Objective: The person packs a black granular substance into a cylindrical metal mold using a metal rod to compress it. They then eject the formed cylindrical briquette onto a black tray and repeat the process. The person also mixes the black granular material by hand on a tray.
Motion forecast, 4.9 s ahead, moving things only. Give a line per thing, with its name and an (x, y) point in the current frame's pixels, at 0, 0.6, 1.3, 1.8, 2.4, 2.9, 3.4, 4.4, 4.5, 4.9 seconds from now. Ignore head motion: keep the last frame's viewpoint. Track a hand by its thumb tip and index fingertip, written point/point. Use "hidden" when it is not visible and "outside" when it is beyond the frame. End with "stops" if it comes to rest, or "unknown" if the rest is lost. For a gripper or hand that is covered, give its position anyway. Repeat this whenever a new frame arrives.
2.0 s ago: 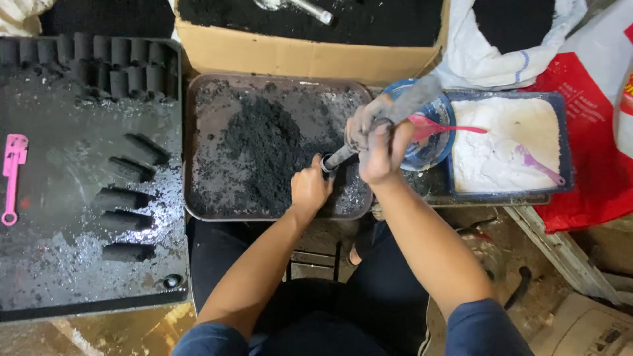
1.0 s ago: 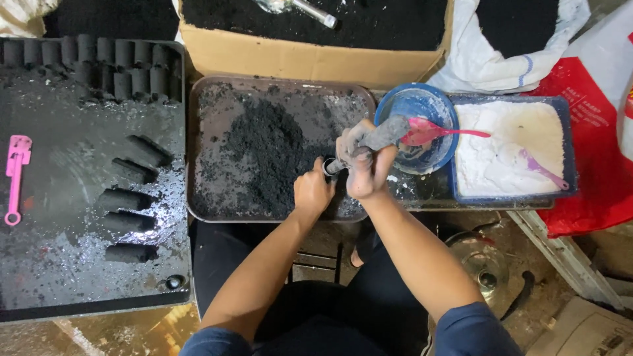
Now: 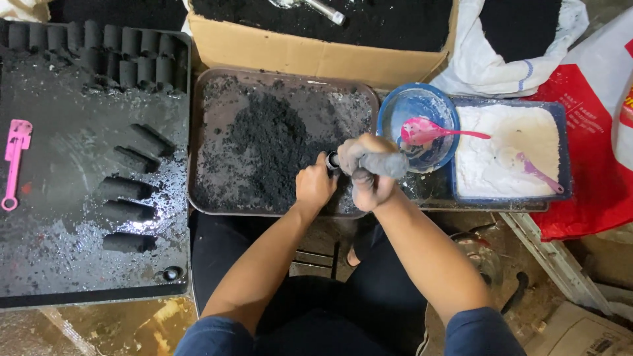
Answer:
long gray metal rod: (364, 161) (366, 149) (374, 141) (359, 135) (376, 129) (381, 141) (389, 136) (373, 145) (372, 145) (385, 146)
right hand: (359, 168)/(358, 148) (365, 155)/(361, 140) (373, 144)/(368, 128) (350, 140)/(338, 141) (371, 125)/(354, 127) (374, 135)/(358, 132) (382, 133)/(364, 135) (368, 145)/(368, 113) (364, 146)/(359, 115) (387, 145)/(372, 135)

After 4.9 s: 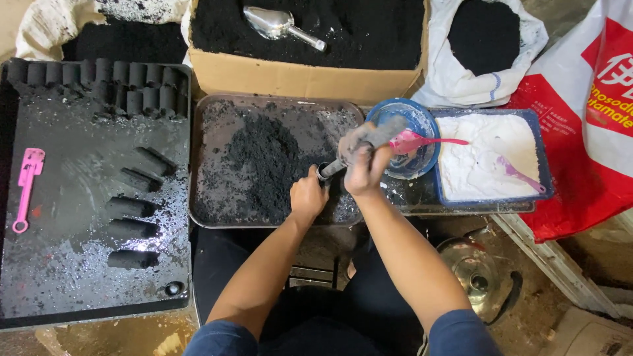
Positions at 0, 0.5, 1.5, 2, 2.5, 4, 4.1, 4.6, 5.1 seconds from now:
long gray metal rod: (361, 147) (367, 152) (368, 162) (345, 172) (342, 153) (347, 154) (346, 157) (349, 153) (344, 153)
right hand: (362, 146)/(350, 139) (377, 152)/(365, 146) (370, 161)/(367, 148) (331, 175)/(331, 172) (335, 154)/(336, 158) (349, 155)/(345, 126) (347, 160)/(362, 128) (352, 157)/(363, 127) (328, 154)/(329, 142)

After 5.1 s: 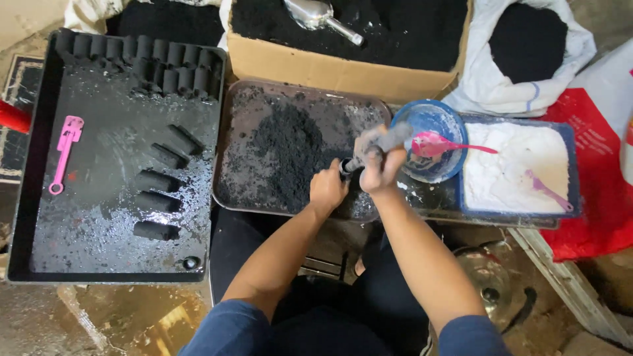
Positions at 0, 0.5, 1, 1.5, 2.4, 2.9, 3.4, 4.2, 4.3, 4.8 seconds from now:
long gray metal rod: (376, 147) (454, 173) (414, 188) (405, 235) (367, 246) (297, 214) (273, 204) (271, 208) stops
cylindrical metal mold: (345, 168) (346, 168) (347, 168) (344, 180) (250, 160) (209, 136) (198, 134) (192, 134) (193, 134) (197, 133)
left hand: (347, 180)/(337, 162) (347, 180)/(336, 162) (349, 182)/(338, 163) (346, 186)/(341, 166) (242, 153)/(255, 155) (206, 131)/(218, 133) (196, 128)/(205, 140) (195, 123)/(205, 136) (195, 123)/(206, 136) (201, 125)/(205, 139)
right hand: (360, 146)/(362, 135) (507, 184)/(463, 173) (419, 182)/(410, 185) (412, 263)/(407, 243) (367, 246)/(364, 264) (300, 229)/(302, 227) (274, 215)/(288, 208) (272, 218)/(284, 214) stops

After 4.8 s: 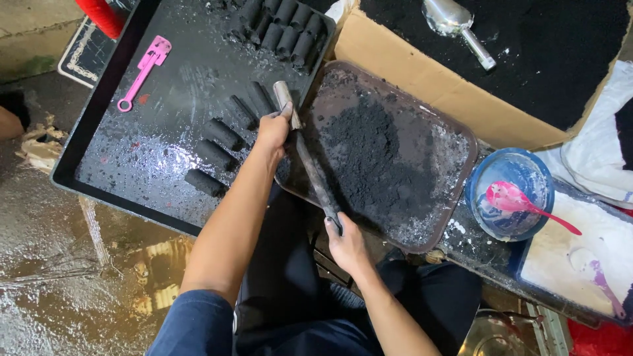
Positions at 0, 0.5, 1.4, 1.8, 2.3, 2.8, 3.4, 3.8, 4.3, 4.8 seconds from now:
long gray metal rod: (329, 206) (321, 203) (314, 207) (312, 206) (311, 205) (311, 204) (309, 201) (308, 198) (308, 196) (305, 192)
right hand: (330, 219)/(336, 216) (322, 218)/(332, 214) (316, 217)/(324, 215) (313, 218)/(321, 216) (312, 217)/(322, 215) (310, 213)/(320, 212) (307, 210)/(319, 209) (304, 206)/(316, 205) (306, 205)/(317, 203) (303, 200)/(314, 199)

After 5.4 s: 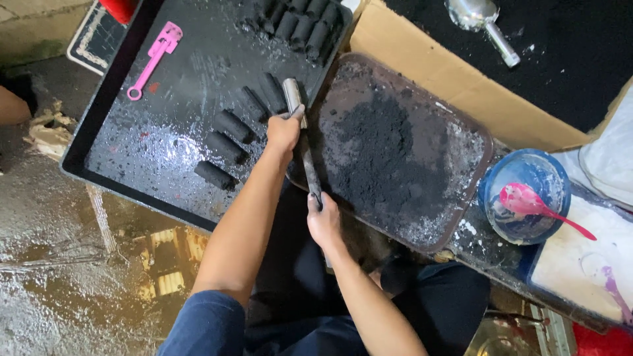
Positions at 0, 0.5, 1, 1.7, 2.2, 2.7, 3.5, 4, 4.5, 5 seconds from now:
long gray metal rod: (314, 184) (311, 181) (308, 177) (306, 173) (304, 169) (309, 178) (382, 208) (418, 226) (423, 230) (422, 237)
cylindrical metal mold: (295, 103) (296, 104) (295, 103) (295, 107) (295, 116) (299, 125) (395, 141) (453, 144) (488, 157) (476, 166)
left hand: (309, 106)/(297, 115) (309, 108)/(298, 117) (309, 109)/(300, 117) (309, 112)/(298, 120) (309, 120)/(292, 127) (313, 130)/(294, 133) (419, 154)/(393, 149) (474, 167)/(450, 155) (494, 179)/(486, 182) (468, 186)/(470, 186)
right hand: (311, 193)/(321, 192) (306, 191)/(315, 190) (306, 185)/(316, 185) (304, 180)/(314, 181) (301, 177)/(311, 177) (310, 189)/(316, 185) (388, 223)/(380, 230) (425, 257)/(413, 265) (432, 257)/(422, 255) (429, 236)/(438, 238)

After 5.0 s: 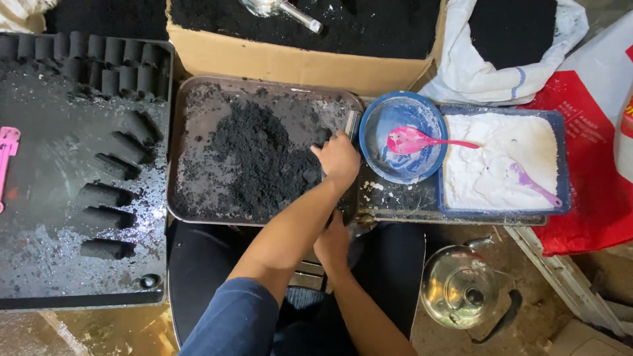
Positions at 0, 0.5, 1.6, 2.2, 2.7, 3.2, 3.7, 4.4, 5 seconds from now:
long gray metal rod: (331, 214) hidden (340, 159) stops
black cylindrical briquette: (142, 128) (142, 128) (142, 128) (131, 117) (138, 115) (144, 113) (151, 111) (146, 109) (141, 120)
left hand: (343, 149)/(345, 149) (353, 158)/(347, 140) (180, 216)/(169, 198) (115, 131)/(89, 111) (127, 127)/(99, 103) (131, 130)/(109, 108) (148, 125)/(121, 110) (145, 125)/(121, 106) (136, 156)/(91, 108)
right hand: (308, 215)/(328, 211) (318, 210)/(337, 206) (319, 211)/(335, 197) (316, 215)/(334, 194) stops

